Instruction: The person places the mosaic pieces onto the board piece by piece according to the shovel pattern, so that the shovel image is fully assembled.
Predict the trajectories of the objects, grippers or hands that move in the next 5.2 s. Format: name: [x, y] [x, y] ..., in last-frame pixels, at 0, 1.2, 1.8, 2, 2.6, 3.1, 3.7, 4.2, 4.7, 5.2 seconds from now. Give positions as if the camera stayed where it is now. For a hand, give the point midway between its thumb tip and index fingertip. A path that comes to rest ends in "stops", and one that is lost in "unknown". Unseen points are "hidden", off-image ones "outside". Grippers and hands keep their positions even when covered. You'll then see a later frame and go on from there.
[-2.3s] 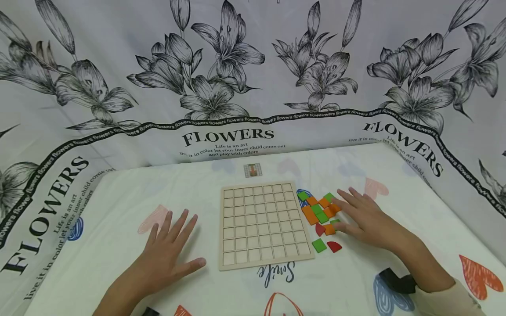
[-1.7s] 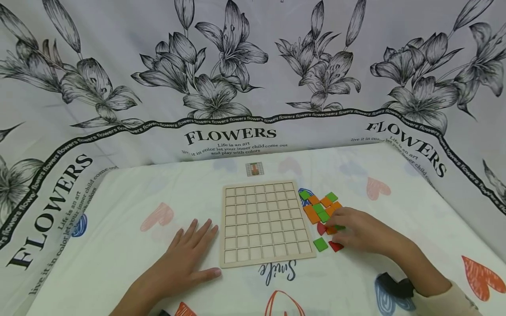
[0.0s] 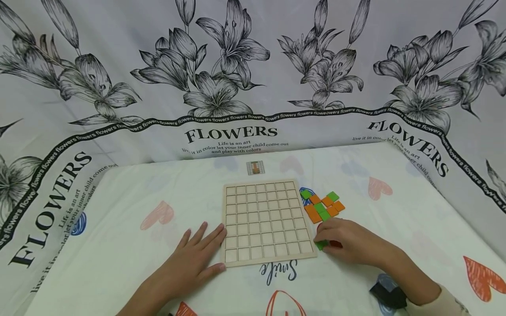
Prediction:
green square tile: [322, 244] [305, 224] [295, 209] [291, 207] [282, 192] [269, 188] [258, 187] [254, 185] stops
left hand: [220, 248] [219, 248] [221, 248] [221, 248] [226, 248] [231, 242] [236, 238] unknown
right hand: [313, 251] [297, 230] [285, 217] [282, 213] [274, 198] [259, 193] [248, 193] [244, 192] stops

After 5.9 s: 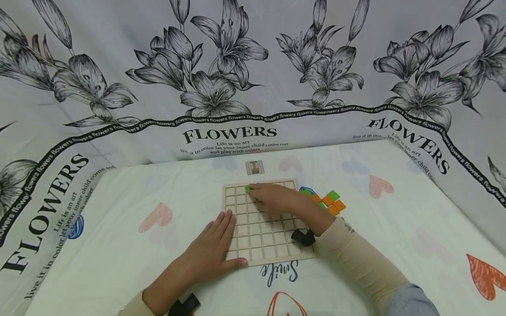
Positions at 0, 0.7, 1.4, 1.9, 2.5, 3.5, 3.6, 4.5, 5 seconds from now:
green square tile: [305, 195] [304, 194] [303, 193] [303, 193] [304, 193] [302, 187] [302, 188] [289, 187] [284, 187]
right hand: [251, 205] [259, 210] [300, 194] [300, 195] [299, 191] [298, 185] [297, 185] [285, 185] [280, 185]

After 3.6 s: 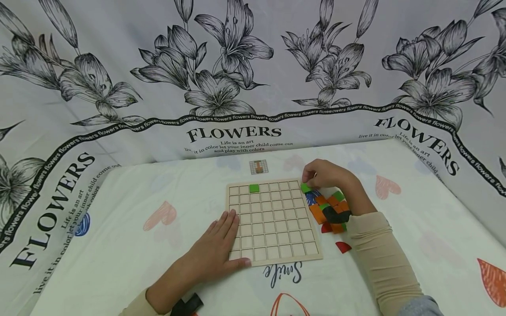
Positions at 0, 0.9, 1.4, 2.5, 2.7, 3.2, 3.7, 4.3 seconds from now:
green square tile: [306, 188] [293, 187] [288, 187] [276, 185] [272, 184] [266, 185] stops
right hand: [302, 185] [290, 185] [284, 185] [273, 183] [270, 182] [262, 182] [260, 183] [260, 187]

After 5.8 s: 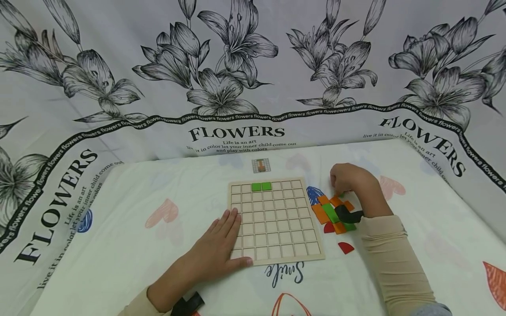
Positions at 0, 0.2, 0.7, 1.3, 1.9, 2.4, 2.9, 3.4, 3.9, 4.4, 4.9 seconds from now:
green square tile: [337, 193] [333, 191] [324, 186] [315, 182] [307, 181] [302, 181] [293, 182] [289, 183] [283, 184] [280, 184] [277, 185]
right hand: [331, 193] [326, 191] [321, 186] [312, 181] [303, 178] [298, 180] [290, 181] [284, 182] [279, 182] [276, 182] [274, 183]

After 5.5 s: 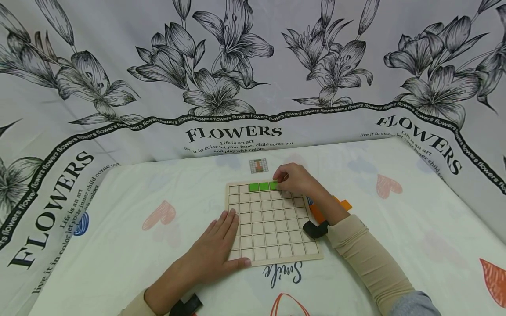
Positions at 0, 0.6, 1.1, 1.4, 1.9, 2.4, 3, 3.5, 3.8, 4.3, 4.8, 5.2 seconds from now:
orange square tile: [345, 205] [345, 205] [345, 205] [345, 206] [344, 203] [331, 201] [317, 202] [303, 205] [298, 208] [291, 210] [287, 211] [280, 212]
right hand: [270, 185] [285, 184] [333, 203] [340, 208] [337, 206] [324, 205] [311, 206] [298, 209] [292, 212] [286, 214] [282, 215] [274, 215]

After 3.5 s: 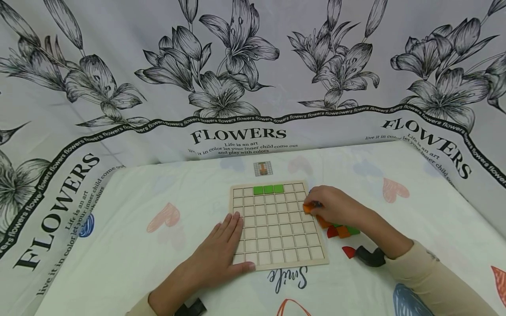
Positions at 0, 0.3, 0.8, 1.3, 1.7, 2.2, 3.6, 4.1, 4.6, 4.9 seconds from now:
orange square tile: [308, 208] [303, 212] [296, 213] [293, 214] [286, 215] [281, 215] [272, 204] [268, 201] stops
right hand: [303, 213] [297, 215] [291, 217] [286, 218] [279, 218] [274, 217] [266, 207] [263, 203] [267, 206] [272, 214]

